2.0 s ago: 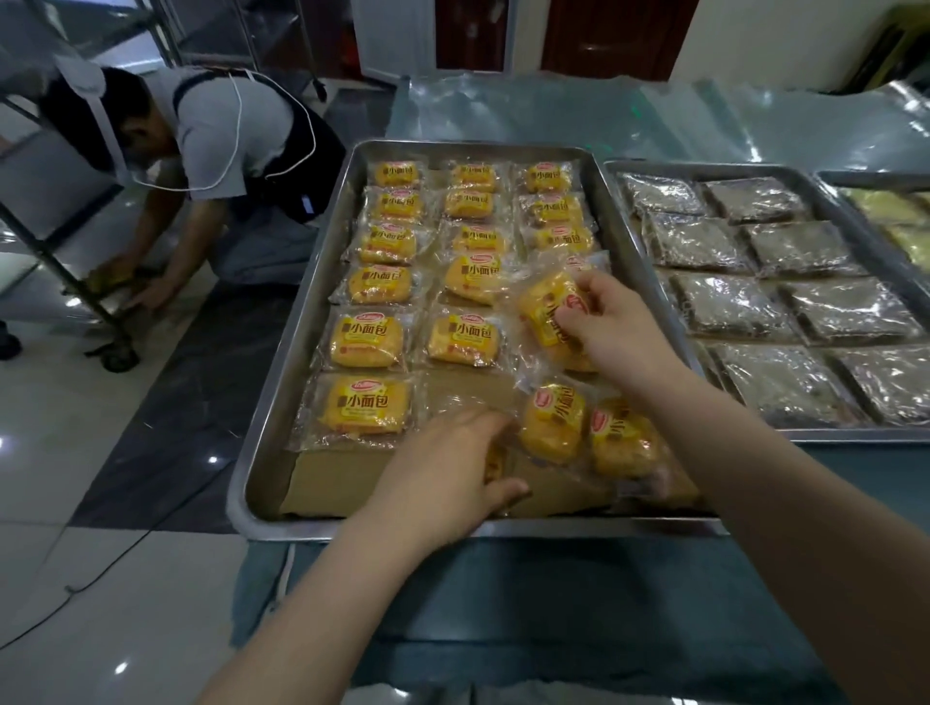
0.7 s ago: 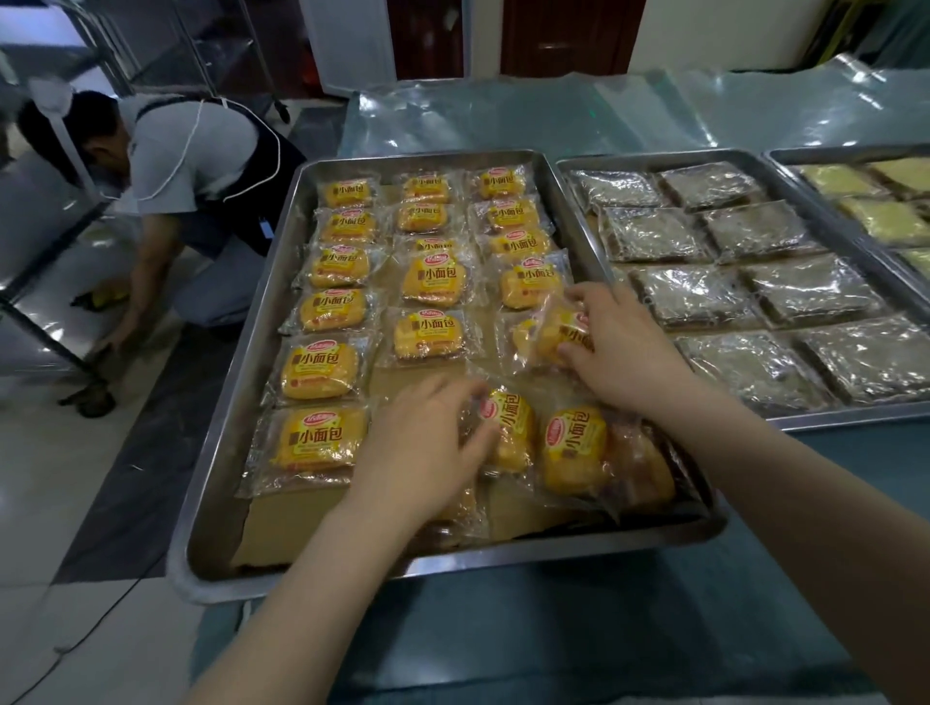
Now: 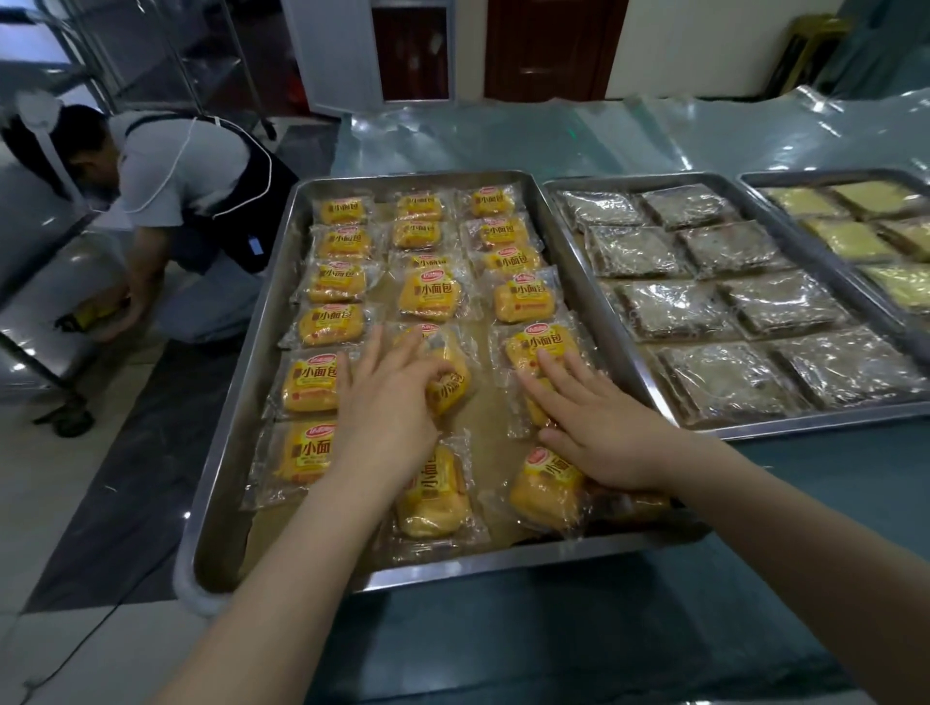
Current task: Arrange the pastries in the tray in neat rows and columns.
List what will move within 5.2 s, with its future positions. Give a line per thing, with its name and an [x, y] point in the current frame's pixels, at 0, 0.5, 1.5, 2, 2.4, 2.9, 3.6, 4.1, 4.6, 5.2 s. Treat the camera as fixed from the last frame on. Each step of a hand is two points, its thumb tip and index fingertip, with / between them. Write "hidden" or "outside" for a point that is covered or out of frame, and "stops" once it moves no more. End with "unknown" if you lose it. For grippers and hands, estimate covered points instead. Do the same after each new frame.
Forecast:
yellow wrapped bun: [432, 491] [432, 491] [457, 534] [455, 517] [456, 544] [429, 535] [329, 494] [317, 521] [332, 512] [322, 515]
yellow wrapped bun: [443, 374] [457, 410] [445, 401] stops
yellow wrapped bun: [546, 487] [546, 487] [553, 506] [526, 489] [537, 480] [552, 459] [552, 459] [552, 459] [500, 474] [435, 492]
left hand: [413, 405]/[455, 357] [472, 427]/[476, 408] [445, 520]/[445, 462] [480, 523]/[459, 423] [446, 497]/[466, 490] [365, 504]/[364, 460] [336, 486]/[341, 459] [271, 493]/[252, 429] [352, 508]/[355, 456] [359, 518]/[363, 455]
right hand: [536, 428]/[519, 363] [537, 425]/[523, 365] [575, 475]/[512, 443] [537, 511]/[519, 428] [560, 499]/[530, 442] [437, 475]/[441, 464] [362, 442]/[381, 452] [387, 469]/[366, 473] [485, 449]/[459, 419] [390, 557]/[397, 464]

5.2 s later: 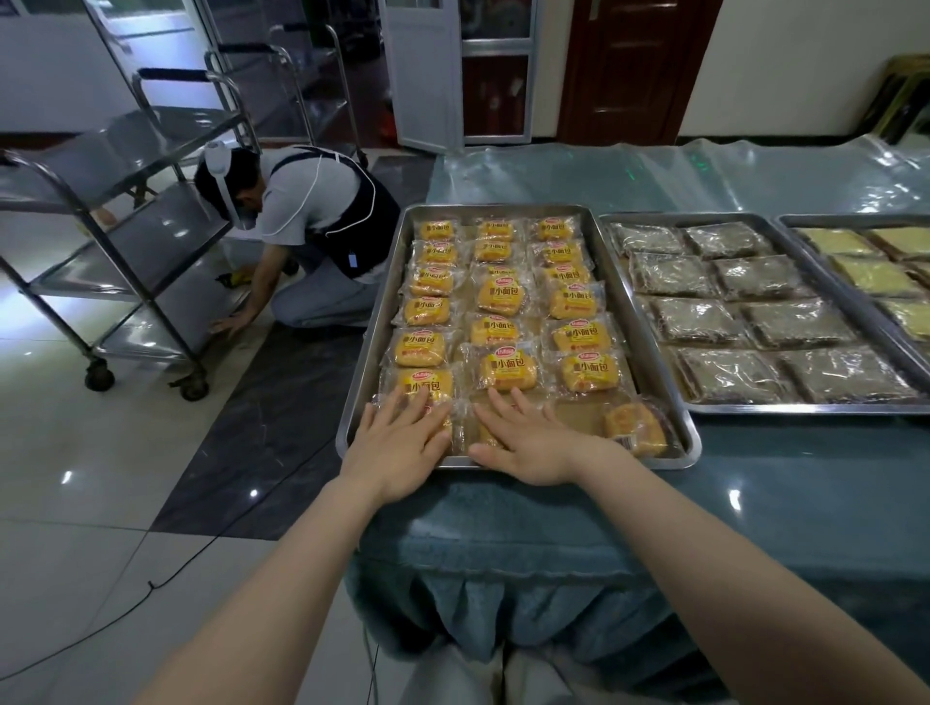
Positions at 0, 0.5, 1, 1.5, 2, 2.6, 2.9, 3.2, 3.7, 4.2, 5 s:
yellow wrapped bun: [494, 432] [515, 430] stops
yellow wrapped bun: [635, 427] [621, 424] [608, 418] [588, 396] [619, 417] [604, 420] stops
left hand: [446, 428]/[449, 394] [450, 431]/[452, 398] [455, 428]/[452, 390] [551, 394]/[542, 400] [576, 403]/[562, 395] [556, 431]/[522, 371] [557, 433]/[523, 371] [517, 393]/[493, 347] [443, 379]/[430, 332] [434, 363]/[433, 339] [463, 354]/[452, 318]
right hand: [466, 450]/[471, 403] [616, 421]/[630, 415] [629, 387]/[618, 392] [626, 346]/[589, 367] [630, 391]/[643, 379] [562, 440]/[554, 373] [563, 450]/[557, 372] [566, 391]/[562, 349] [490, 356]/[485, 328] [474, 373]/[482, 338] [497, 332]/[496, 314]

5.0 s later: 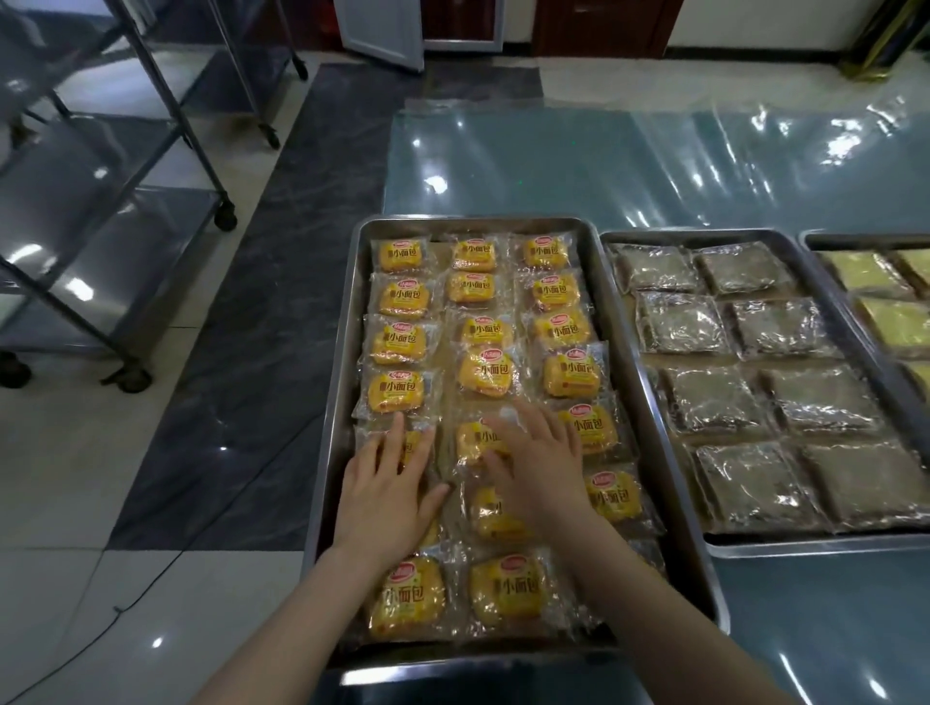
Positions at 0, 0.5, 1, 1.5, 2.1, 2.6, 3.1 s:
left hand: [445, 480]/[427, 421] [455, 427]/[436, 374] [455, 423]/[428, 372] [454, 413]/[429, 366] [448, 369]/[424, 326] [447, 315]/[426, 279] [447, 299]/[425, 265]
right hand: [485, 446]/[483, 412] [542, 418]/[548, 380] [527, 386]/[528, 349] [456, 402]/[457, 356] [466, 364]/[470, 330] [520, 310]/[532, 288] [485, 300]/[477, 272]

